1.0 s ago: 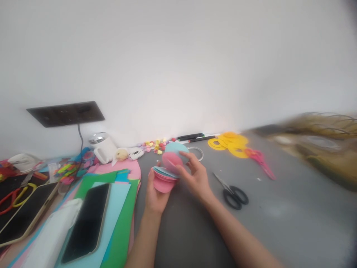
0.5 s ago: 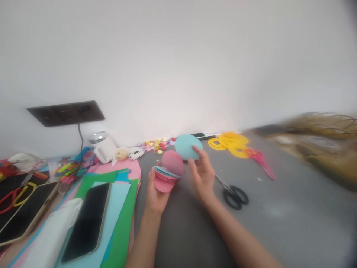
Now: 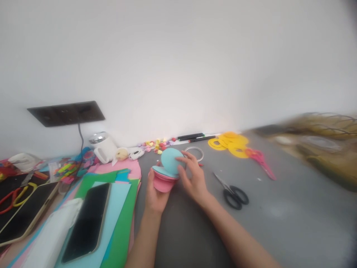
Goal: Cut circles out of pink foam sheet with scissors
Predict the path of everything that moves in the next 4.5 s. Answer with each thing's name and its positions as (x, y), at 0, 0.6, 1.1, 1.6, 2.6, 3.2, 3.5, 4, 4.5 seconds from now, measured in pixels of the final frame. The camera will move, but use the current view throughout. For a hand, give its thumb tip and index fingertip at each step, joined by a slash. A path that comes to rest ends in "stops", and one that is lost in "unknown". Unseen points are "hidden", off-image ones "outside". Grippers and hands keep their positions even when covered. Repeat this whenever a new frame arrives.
right hand: (181, 167)/(176, 159) (181, 168)/(173, 162) (168, 179)/(167, 165) (181, 167)/(173, 163) (178, 167)/(171, 165) (179, 165)/(172, 165) (177, 167)/(172, 164) (173, 173)/(171, 162) (172, 175)/(171, 160)

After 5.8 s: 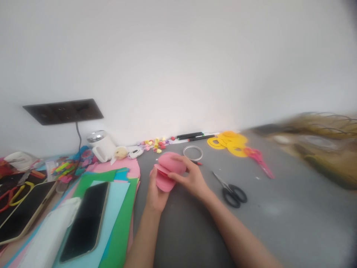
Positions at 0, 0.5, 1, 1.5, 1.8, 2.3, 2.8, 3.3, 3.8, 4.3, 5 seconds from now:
red circles: (163, 174) (166, 172) (163, 170) (165, 170) (164, 170) (164, 170) (165, 169) (164, 170) (165, 171) (167, 167) (170, 164)
right hand: (170, 174)/(171, 159) (178, 167)/(170, 167) (172, 172)/(168, 162) (173, 170)/(169, 163) (170, 175)/(169, 163) (172, 172)/(168, 163) (174, 169)/(170, 163) (170, 175)/(168, 163) (169, 177)/(167, 163) (176, 167)/(170, 162) (179, 163)/(173, 164)

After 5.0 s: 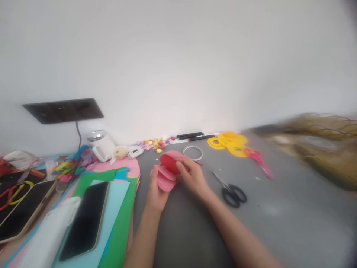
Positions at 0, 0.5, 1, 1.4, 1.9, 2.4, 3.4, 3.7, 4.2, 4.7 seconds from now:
light pink circle: (175, 155) (174, 162) (180, 165) (181, 162) stops
red circles: (170, 164) (166, 171) (167, 172) (165, 169) (169, 168) (169, 167) (170, 164) (171, 163) (170, 168) (172, 167)
right hand: (179, 163)/(173, 164) (180, 164)/(176, 161) (190, 167)/(185, 156) (170, 174)/(169, 166) (177, 166)/(175, 156) (168, 177)/(168, 168) (173, 171)/(169, 171) (173, 169)/(176, 173) (173, 169)/(178, 176) (172, 169)/(185, 173)

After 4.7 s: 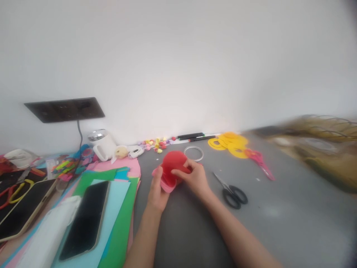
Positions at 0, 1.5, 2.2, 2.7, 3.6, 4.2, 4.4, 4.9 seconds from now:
pink circle: hidden hidden (169, 175) (183, 182) (206, 224) stops
red circles: (173, 167) (166, 174) (163, 173) (165, 177) (166, 177) (168, 170) (170, 167) (184, 177)
left hand: (161, 167)/(168, 162) (155, 166)/(162, 165) (153, 167)/(160, 165) (153, 166)/(161, 166) (153, 166)/(161, 166) (155, 166)/(165, 163) (155, 166)/(165, 163) (152, 167)/(161, 166)
right hand: (173, 170)/(186, 174) (172, 174)/(166, 179) (169, 178)/(176, 183) (183, 167)/(175, 172) (166, 193)/(176, 182) (177, 167)/(174, 166) (180, 164)/(177, 164) (185, 160)/(181, 164)

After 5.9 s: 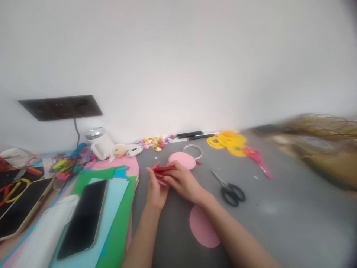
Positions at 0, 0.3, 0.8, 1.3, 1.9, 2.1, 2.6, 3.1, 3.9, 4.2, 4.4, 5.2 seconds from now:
red circles: (163, 170) (169, 165) (180, 204) (177, 231) stops
light blue circle: hidden hidden hidden hidden (165, 176) (166, 177) (165, 177) (164, 176) (164, 175) (166, 175) (185, 174) (186, 205)
left hand: (148, 166)/(161, 161) (156, 165)/(166, 161) (152, 164)/(161, 163) (151, 165)/(160, 163) (152, 165)/(162, 163) (155, 164)/(165, 164) (155, 164)/(165, 163) (154, 165)/(163, 165) (152, 164)/(165, 162) stops
right hand: (166, 177)/(159, 173) (170, 170)/(171, 175) (173, 178)/(167, 179) (167, 183)/(167, 181) (172, 169)/(171, 169) (173, 168)/(171, 171) (175, 165)/(169, 167) (169, 175)/(170, 170) (169, 177)/(172, 180) (170, 171)/(176, 175) (179, 164)/(179, 167) (164, 185)/(172, 180)

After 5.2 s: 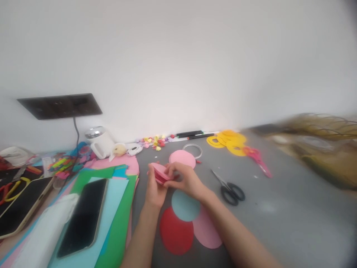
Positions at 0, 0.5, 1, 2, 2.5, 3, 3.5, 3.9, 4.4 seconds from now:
stack of mostly pink circles: (160, 174) (160, 174) (159, 174) (162, 172) (165, 174) (165, 179) (159, 175) (161, 175) (164, 175)
light blue circle: hidden hidden hidden hidden (167, 169) (165, 166) (190, 205) stops
left hand: (150, 164)/(160, 163) (150, 164)/(160, 163) (151, 163)/(162, 164) (151, 164)/(166, 162) (154, 164)/(167, 162) (153, 164)/(163, 159) (144, 165)/(157, 163) (148, 164)/(157, 163) (153, 164)/(161, 163)
right hand: (164, 184)/(172, 179) (167, 182)/(170, 177) (167, 182)/(162, 183) (170, 177)/(164, 174) (172, 167)/(173, 171) (177, 165)/(169, 166) (178, 185)/(177, 184) (174, 183)/(187, 175) (167, 187)/(172, 177)

